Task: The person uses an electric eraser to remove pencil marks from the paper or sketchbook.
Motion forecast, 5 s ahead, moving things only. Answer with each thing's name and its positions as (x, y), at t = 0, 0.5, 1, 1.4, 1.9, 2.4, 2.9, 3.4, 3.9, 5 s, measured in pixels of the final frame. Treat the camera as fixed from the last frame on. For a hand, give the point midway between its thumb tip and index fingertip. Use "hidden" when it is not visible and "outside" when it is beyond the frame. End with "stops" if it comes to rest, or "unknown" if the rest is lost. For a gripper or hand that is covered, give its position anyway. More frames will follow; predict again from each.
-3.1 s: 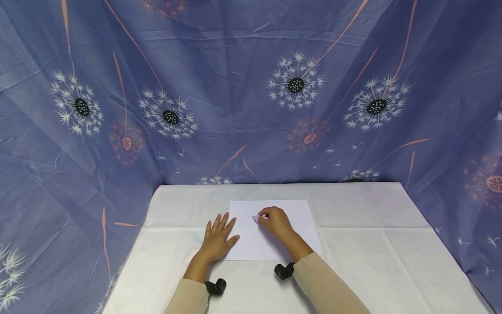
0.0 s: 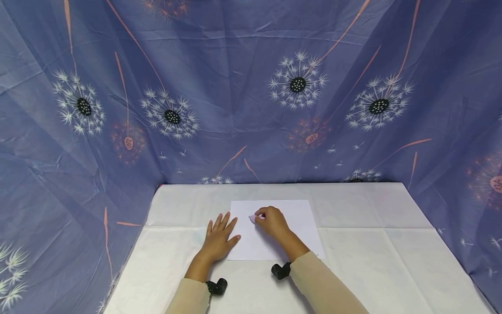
right hand: (258, 219) (258, 218) (258, 218) (258, 218) (259, 219) (260, 216) (262, 215) (263, 214) (264, 214) (266, 211)

